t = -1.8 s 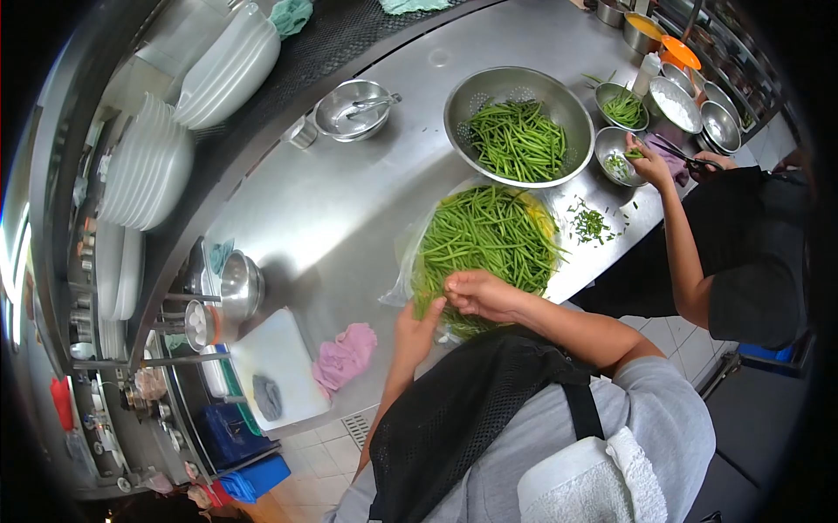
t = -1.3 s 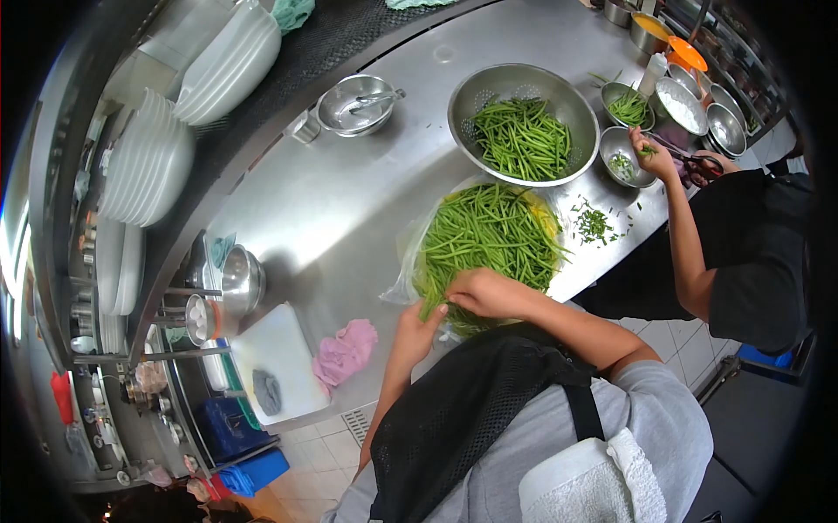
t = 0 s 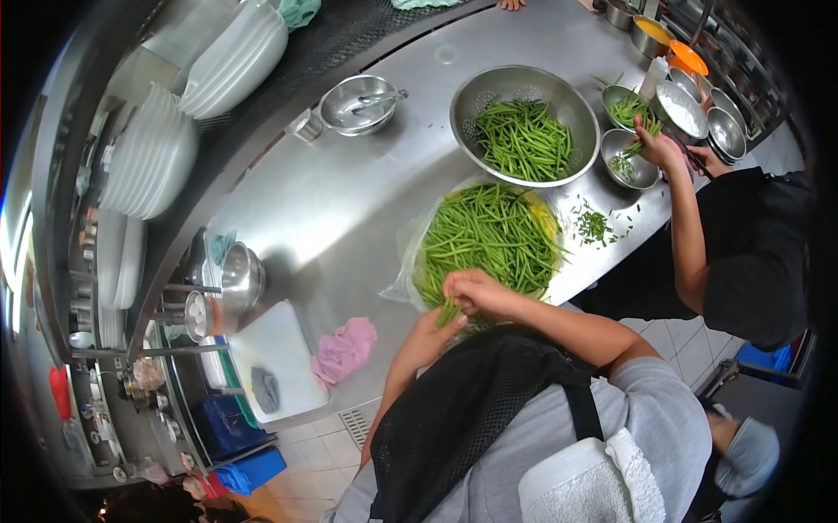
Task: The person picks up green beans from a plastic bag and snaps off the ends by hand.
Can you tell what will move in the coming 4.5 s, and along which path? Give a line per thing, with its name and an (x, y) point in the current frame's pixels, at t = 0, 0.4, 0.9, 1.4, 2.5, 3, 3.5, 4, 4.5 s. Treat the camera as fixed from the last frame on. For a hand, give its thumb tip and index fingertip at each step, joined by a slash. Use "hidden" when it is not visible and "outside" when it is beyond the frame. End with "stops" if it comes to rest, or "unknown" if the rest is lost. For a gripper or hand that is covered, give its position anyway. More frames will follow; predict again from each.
bunch of green beans: (448, 312) (440, 314) (437, 313) (435, 319) (402, 309) (417, 304) (409, 308) stops
left hand: (463, 316)/(466, 312) (454, 315)/(451, 324) (449, 315)/(449, 320) (451, 321)/(448, 310) (399, 292)/(404, 286) (411, 287)/(416, 279) (415, 292)/(415, 286) (402, 287)/(403, 280) (399, 288)/(406, 281)
right hand: (451, 289)/(449, 294) (450, 297)/(445, 299) (458, 274)/(445, 283) (443, 313)/(437, 309) (533, 211)/(531, 218) (458, 286)/(450, 283) (442, 288)/(439, 296) (444, 283)/(436, 293) (437, 288)/(430, 296)

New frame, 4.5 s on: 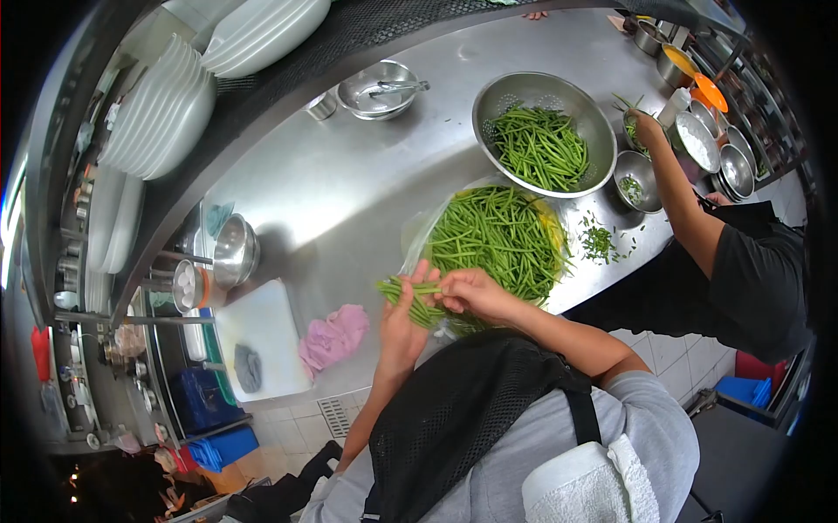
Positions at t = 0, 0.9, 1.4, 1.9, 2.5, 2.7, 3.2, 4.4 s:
left hand: (406, 281)/(414, 275) (395, 279)/(400, 273) (422, 284)/(418, 278) (427, 288)/(423, 280) (401, 285)/(400, 275) (410, 283)/(408, 277) (420, 284)/(417, 280) (399, 283)/(408, 271)
right hand: (444, 285)/(436, 293) (453, 283)/(441, 290) (439, 309)/(435, 314) (443, 295)/(438, 301) (446, 275)/(451, 290) (434, 302)/(429, 312) (438, 311)/(434, 312) (436, 316)/(434, 316)

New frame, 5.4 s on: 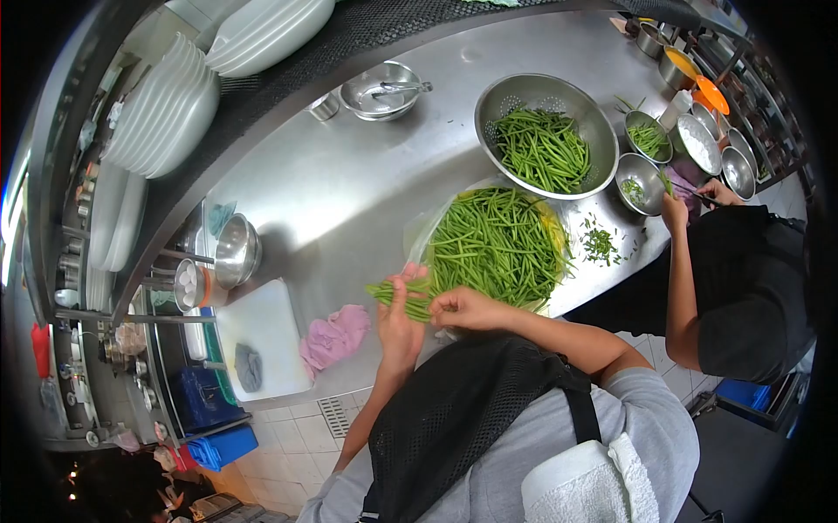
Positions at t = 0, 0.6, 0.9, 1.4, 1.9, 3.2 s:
right hand: (435, 319)/(432, 321) (441, 302)/(443, 314) (435, 313)/(430, 316) (440, 308)/(441, 311) (438, 310)/(431, 315) (492, 245)/(493, 256)

